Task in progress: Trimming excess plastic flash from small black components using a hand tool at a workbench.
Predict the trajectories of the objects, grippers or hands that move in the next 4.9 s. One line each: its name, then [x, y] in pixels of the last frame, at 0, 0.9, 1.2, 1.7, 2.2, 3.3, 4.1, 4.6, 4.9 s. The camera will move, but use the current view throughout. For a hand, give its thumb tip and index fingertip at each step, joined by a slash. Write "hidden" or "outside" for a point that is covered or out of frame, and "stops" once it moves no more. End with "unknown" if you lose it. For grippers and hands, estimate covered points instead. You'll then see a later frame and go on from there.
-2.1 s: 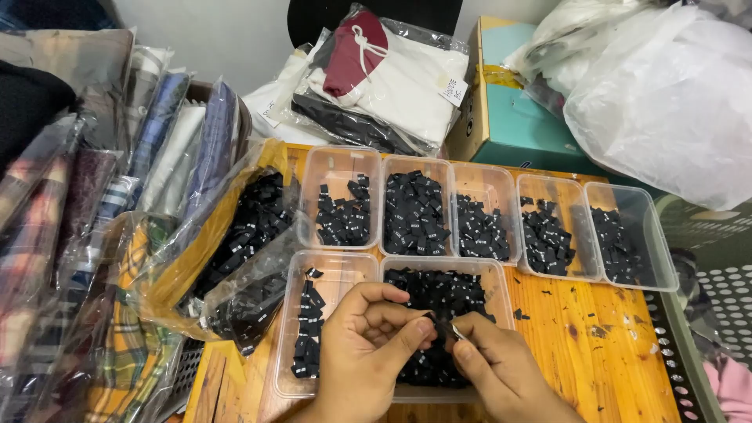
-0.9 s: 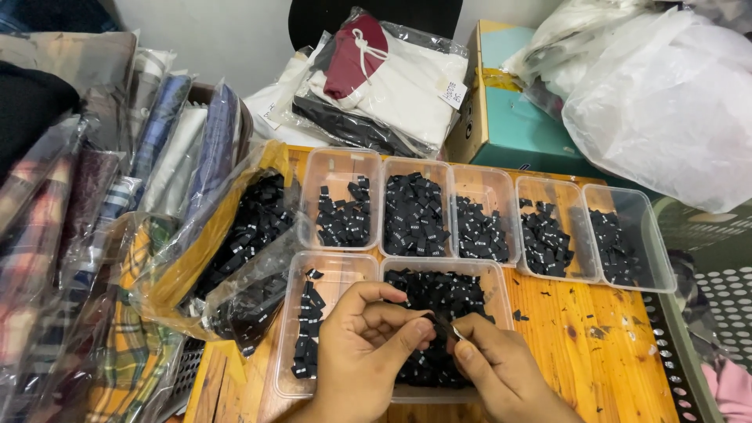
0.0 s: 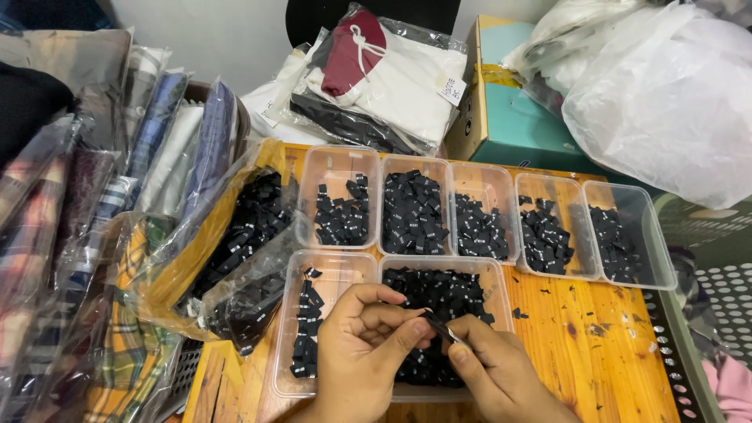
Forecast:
black thread snips: [448, 334] [446, 333] [446, 333] [449, 330] [446, 331] [446, 332] [465, 325] [516, 269] [477, 319]
small black label piece: [425, 313] [423, 312] [423, 313] [426, 313] [425, 315] [425, 316] [422, 315] [360, 302] [360, 299]
left hand: [424, 322]/[402, 302] [424, 322]/[402, 302] [426, 322]/[403, 302] [425, 321]/[402, 303] [426, 324]/[402, 303] [427, 327]/[403, 303] [424, 322]/[406, 313] [354, 313]/[349, 316] [374, 291]/[377, 282]
right hand: [453, 348]/[446, 353] [452, 349]/[437, 349] [451, 348]/[437, 348] [459, 343]/[451, 358] [453, 344]/[447, 354] [454, 343]/[448, 353] [469, 337]/[460, 342] [516, 279]/[495, 265] [455, 331]/[466, 321]

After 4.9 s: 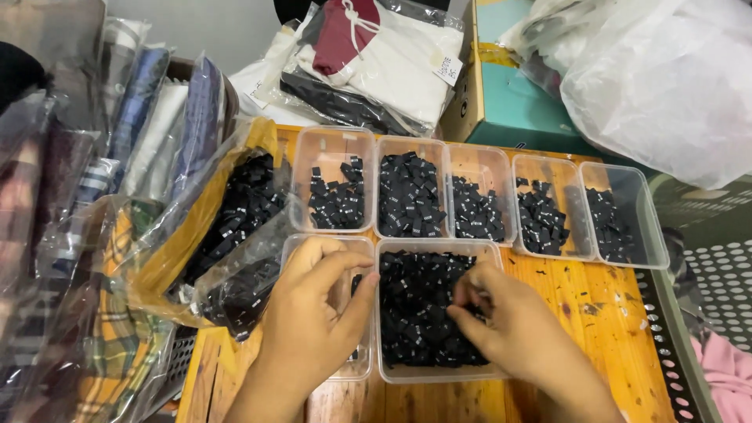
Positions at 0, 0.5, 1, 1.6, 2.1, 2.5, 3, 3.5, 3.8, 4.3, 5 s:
black thread snips: [475, 301] [442, 290] [495, 276] [494, 278] [474, 291] [457, 302] [456, 309] [446, 306] [440, 311] [437, 317] [435, 316]
small black label piece: hidden hidden [436, 308] [444, 318] [421, 304] [423, 298] [412, 298] [413, 297] [415, 303] stops
left hand: [371, 274]/[374, 265] [381, 273]/[382, 268] [442, 324]/[439, 295] [443, 325]/[452, 308] [427, 311]/[432, 301] [417, 304]/[431, 295] [414, 305]/[414, 298] [413, 303]/[417, 301] [413, 308]/[418, 306] [412, 307]/[417, 307] [413, 309]/[418, 315]
right hand: [452, 313]/[463, 303] [438, 312]/[454, 300] [449, 307]/[485, 299] [449, 317]/[480, 300] [472, 302]/[455, 310] [462, 310]/[445, 294] [453, 320]/[444, 298] [456, 315]/[431, 306] [448, 326]/[434, 327] [445, 332]/[438, 335] [444, 330]/[438, 337]

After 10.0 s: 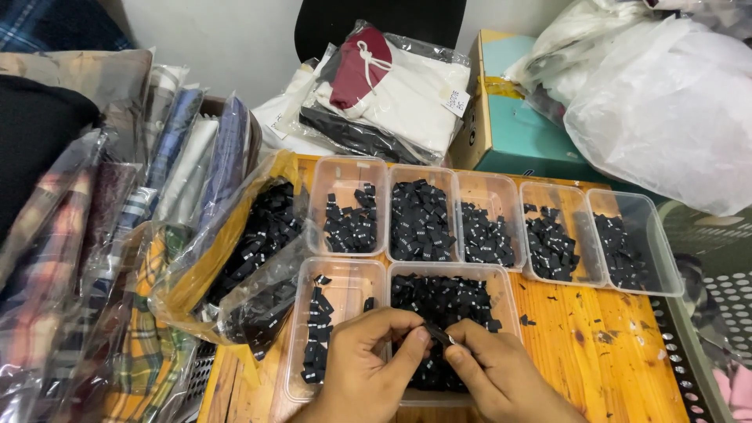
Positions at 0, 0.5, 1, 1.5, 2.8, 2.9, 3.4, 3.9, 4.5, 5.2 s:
black thread snips: [444, 337] [539, 296] [502, 306] [499, 323] [451, 332] stops
small black label piece: [424, 325] [415, 310] [437, 315] [458, 319] [421, 323] stops
left hand: [424, 329]/[427, 330] [415, 319]/[422, 297] [415, 328]/[438, 300] [437, 348]/[451, 309] [418, 329]/[410, 325] [418, 329]/[406, 325] stops
right hand: [450, 352]/[445, 355] [576, 282]/[516, 297] [517, 306]/[480, 300] [468, 338]/[461, 330] [458, 348]/[442, 351] [456, 351]/[438, 351] [448, 354]/[438, 353] [447, 355]/[439, 355] [446, 353]/[438, 352] [457, 350]/[445, 360]

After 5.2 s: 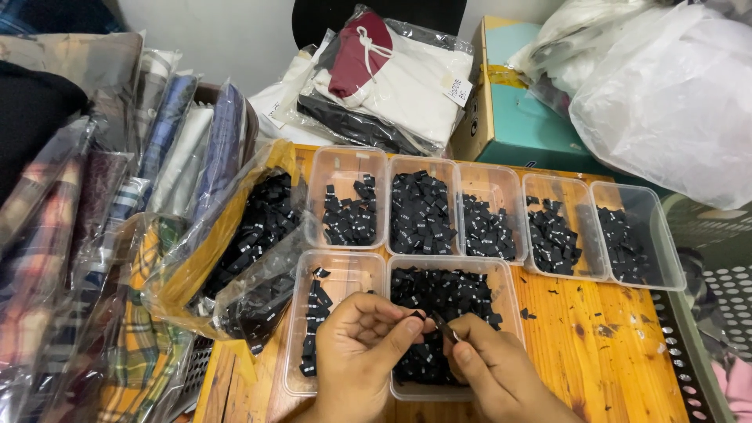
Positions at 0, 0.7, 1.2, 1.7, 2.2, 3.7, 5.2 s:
black thread snips: [448, 330] [442, 331] [443, 333] [490, 313] [531, 284] [431, 336] [528, 310]
small black label piece: [419, 314] [421, 317] [421, 317] [424, 315] [372, 314] [371, 336] hidden
left hand: [418, 321]/[401, 318] [420, 326]/[404, 320] [421, 327]/[404, 321] [421, 321]/[414, 318] [358, 298]/[369, 280] [342, 287]/[340, 279] [445, 342]/[442, 316]
right hand: [458, 346]/[446, 356] [447, 348]/[431, 341] [449, 349]/[435, 347] [502, 314]/[472, 331] [495, 300]/[523, 305] [431, 345]/[443, 333] [478, 318]/[510, 322]

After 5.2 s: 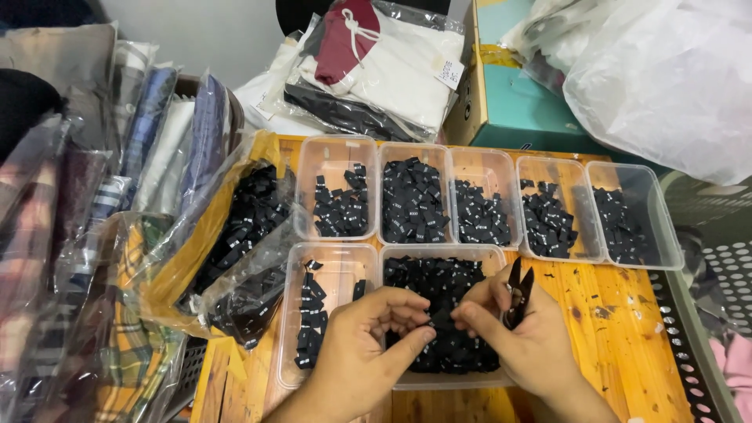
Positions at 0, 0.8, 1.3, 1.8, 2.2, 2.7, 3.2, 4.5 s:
black thread snips: [517, 296] [511, 288] [508, 293] [504, 308] [448, 319] [441, 326] stops
small black label piece: [442, 320] [437, 329] [437, 332] [431, 323] [414, 309] stops
left hand: [433, 332]/[430, 306] [406, 322]/[434, 304] [411, 323]/[437, 311] [434, 335]/[435, 318] [411, 313]/[412, 311] [412, 319]/[412, 314] [414, 319]/[414, 316] [414, 319]/[417, 319]
right hand: [467, 306]/[499, 309] [458, 317]/[497, 306] [455, 322]/[492, 310] [451, 326]/[487, 320] [455, 334]/[438, 330] [442, 338]/[435, 338] [442, 338]/[431, 338] [442, 337]/[437, 343]

